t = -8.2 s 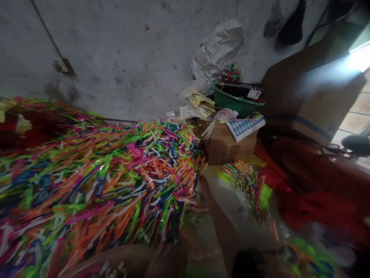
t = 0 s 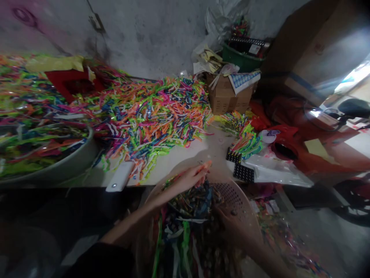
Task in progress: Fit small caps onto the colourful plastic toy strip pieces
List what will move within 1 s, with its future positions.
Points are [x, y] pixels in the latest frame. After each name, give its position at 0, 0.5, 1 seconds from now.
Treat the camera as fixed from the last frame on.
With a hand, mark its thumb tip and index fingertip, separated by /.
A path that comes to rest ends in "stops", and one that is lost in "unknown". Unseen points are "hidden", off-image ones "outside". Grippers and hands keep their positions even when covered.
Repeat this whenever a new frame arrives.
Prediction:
left hand: [208, 169]/[209, 173] [205, 176]/[202, 179] [209, 192]/[209, 187]
right hand: [226, 233]/[212, 207] [215, 217]/[205, 213] [213, 210]/[201, 201]

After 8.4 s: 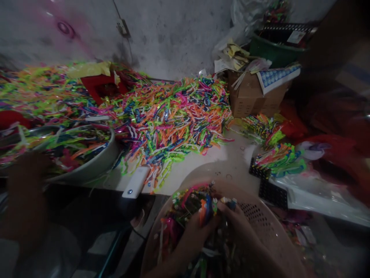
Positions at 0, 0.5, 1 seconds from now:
left hand: [222, 216]/[221, 207] [222, 216]/[222, 209] [224, 215]/[224, 216]
right hand: [220, 202]/[215, 201] [221, 201]/[222, 203] [215, 209]/[215, 206]

